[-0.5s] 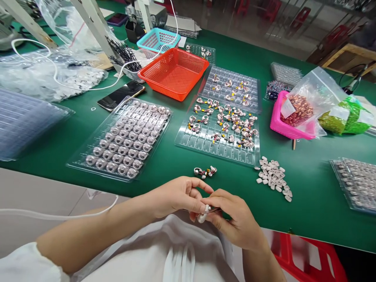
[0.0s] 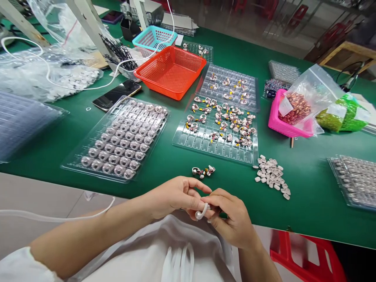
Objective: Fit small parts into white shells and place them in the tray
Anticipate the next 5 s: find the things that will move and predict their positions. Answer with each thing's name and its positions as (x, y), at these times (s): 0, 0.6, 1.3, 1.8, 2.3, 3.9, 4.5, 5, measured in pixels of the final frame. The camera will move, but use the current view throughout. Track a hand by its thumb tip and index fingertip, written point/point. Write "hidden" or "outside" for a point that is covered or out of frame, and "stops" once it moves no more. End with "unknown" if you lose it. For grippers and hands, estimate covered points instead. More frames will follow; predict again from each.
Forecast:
white earbud shell assembly: (202, 211) (216, 207) (221, 211) (209, 195) (207, 198) hidden hidden hidden
metal tweezers: (214, 215) (226, 215) (241, 215) (225, 215) (208, 215) hidden (236, 183) (217, 172)
left hand: (210, 207)/(211, 194) (217, 210)/(218, 188) (220, 219)/(225, 191) (214, 217)/(220, 188) (211, 191)/(205, 195) (140, 99)/(140, 100) (164, 170)/(190, 162) unknown
right hand: (207, 211)/(199, 205) (211, 208)/(208, 198) (218, 210)/(207, 207) (209, 195)/(205, 197) (208, 197)/(208, 186) unknown

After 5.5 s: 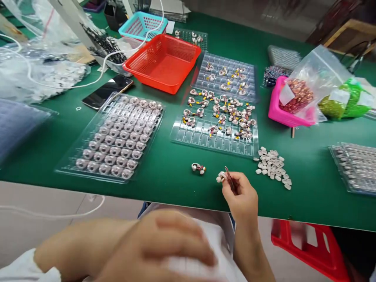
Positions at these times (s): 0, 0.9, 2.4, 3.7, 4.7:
white earbud shell assembly: (222, 177) (215, 173) (209, 186) (207, 191) (208, 184)
metal tweezers: (230, 180) (234, 172) (221, 181) (219, 182) (221, 194)
right hand: (224, 179)/(222, 176) (220, 175)/(222, 173) (213, 184)/(210, 180) (211, 188)/(207, 187) (214, 187)/(212, 181)

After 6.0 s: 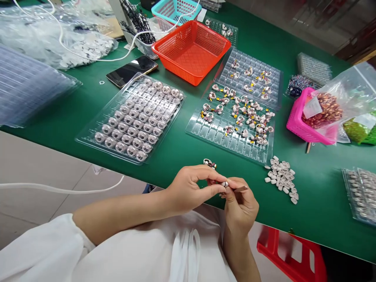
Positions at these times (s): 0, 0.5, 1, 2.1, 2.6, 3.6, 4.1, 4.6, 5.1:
white earbud shell assembly: (224, 187) (224, 186) (220, 191) (220, 191) (220, 189) (213, 195) (212, 201) (217, 195) (219, 193)
metal tweezers: (239, 190) (236, 193) (233, 198) (237, 197) (241, 198) (231, 204) (232, 208) (234, 203) hidden
left hand: (226, 187)/(229, 184) (224, 187)/(229, 183) (222, 194)/(223, 188) (222, 194)/(224, 190) (222, 191)/(224, 189) (215, 203)/(218, 190) (213, 210)/(215, 196) (218, 200)/(219, 194) (215, 187)/(216, 188)
right hand: (225, 187)/(226, 186) (223, 189)/(226, 187) (222, 193)/(222, 191) (222, 193)/(222, 189) (222, 190)/(222, 188) (217, 198)/(214, 197) (215, 203)/(213, 203) (219, 197)/(218, 195) (223, 194)/(221, 189)

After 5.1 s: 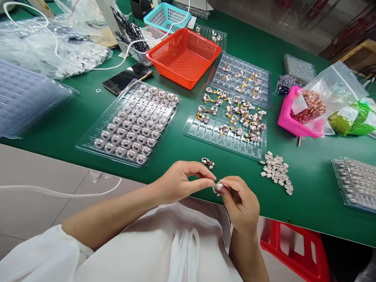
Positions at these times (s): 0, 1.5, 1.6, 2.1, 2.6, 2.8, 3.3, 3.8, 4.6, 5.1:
white earbud shell assembly: (218, 188) (220, 190) (219, 189) (219, 186) (216, 185) (216, 185) (212, 180) (219, 182) stops
metal tweezers: hidden (227, 180) (226, 179) (229, 178) (228, 181) (230, 180) (223, 185) (230, 185) (230, 188) (229, 184)
left hand: (214, 183)/(214, 183) (216, 185)/(234, 187) (216, 183)/(233, 185) (216, 181)/(232, 183) (214, 179)/(227, 179) (215, 181)/(225, 180) unknown
right hand: (222, 190)/(220, 184) (221, 186)/(216, 188) (220, 183)/(216, 188) (221, 180)/(218, 183) (220, 185)/(218, 189) (223, 185)/(221, 189) (212, 186)/(218, 183) (222, 187)/(222, 181) (223, 186)/(217, 182) (221, 184)/(218, 183)

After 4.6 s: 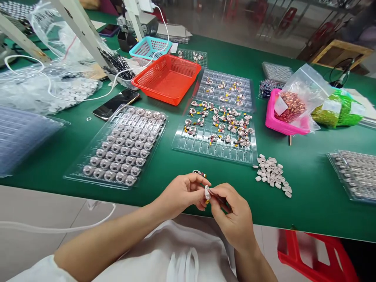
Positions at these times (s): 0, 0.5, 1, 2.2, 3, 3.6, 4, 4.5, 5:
white earbud shell assembly: (207, 193) (207, 193) (208, 190) (211, 194) (210, 195) (211, 191) (209, 195) (204, 197) (202, 188)
metal tweezers: (220, 200) (219, 195) (220, 186) (221, 189) (218, 188) (225, 202) (212, 207) (209, 215) (254, 201)
left hand: (216, 195)/(211, 189) (213, 194)/(212, 191) (214, 189)/(207, 185) (205, 195)/(212, 194) (205, 195)/(212, 195) (209, 196)/(211, 191) (211, 192)/(211, 188) (210, 198)/(212, 196) (206, 191)/(206, 186)
right hand: (213, 198)/(206, 195) (212, 196)/(208, 196) (212, 191)/(209, 190) (212, 193)/(212, 198) (211, 193)/(210, 199) (214, 199)/(211, 198) (216, 202)/(208, 200) (217, 205)/(207, 200) (240, 194)/(233, 186)

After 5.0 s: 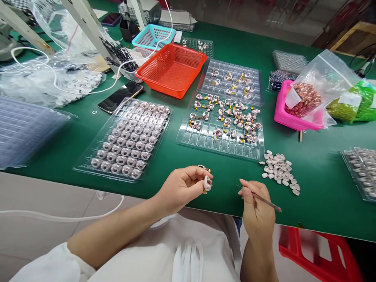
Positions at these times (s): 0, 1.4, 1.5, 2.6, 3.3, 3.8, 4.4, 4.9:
white earbud shell assembly: (207, 183) (208, 185) (208, 185) (208, 186) (212, 192) (213, 192) (212, 194) (212, 190)
metal tweezers: (260, 198) (245, 211) (245, 211) (247, 203) (231, 191) (231, 189) (230, 191) (238, 187)
left hand: (211, 186)/(212, 182) (208, 184)/(212, 181) (208, 184)/(212, 181) (208, 184)/(213, 185) (211, 189)/(219, 186) (212, 190)/(222, 188) (211, 192)/(221, 191) (217, 189)/(219, 185)
right hand: (245, 190)/(239, 182) (231, 205)/(230, 201) (231, 205)/(230, 200) (238, 200)/(234, 196) (213, 191)/(215, 189) (214, 188)/(219, 190) (213, 192)/(219, 193) (221, 193)/(220, 190)

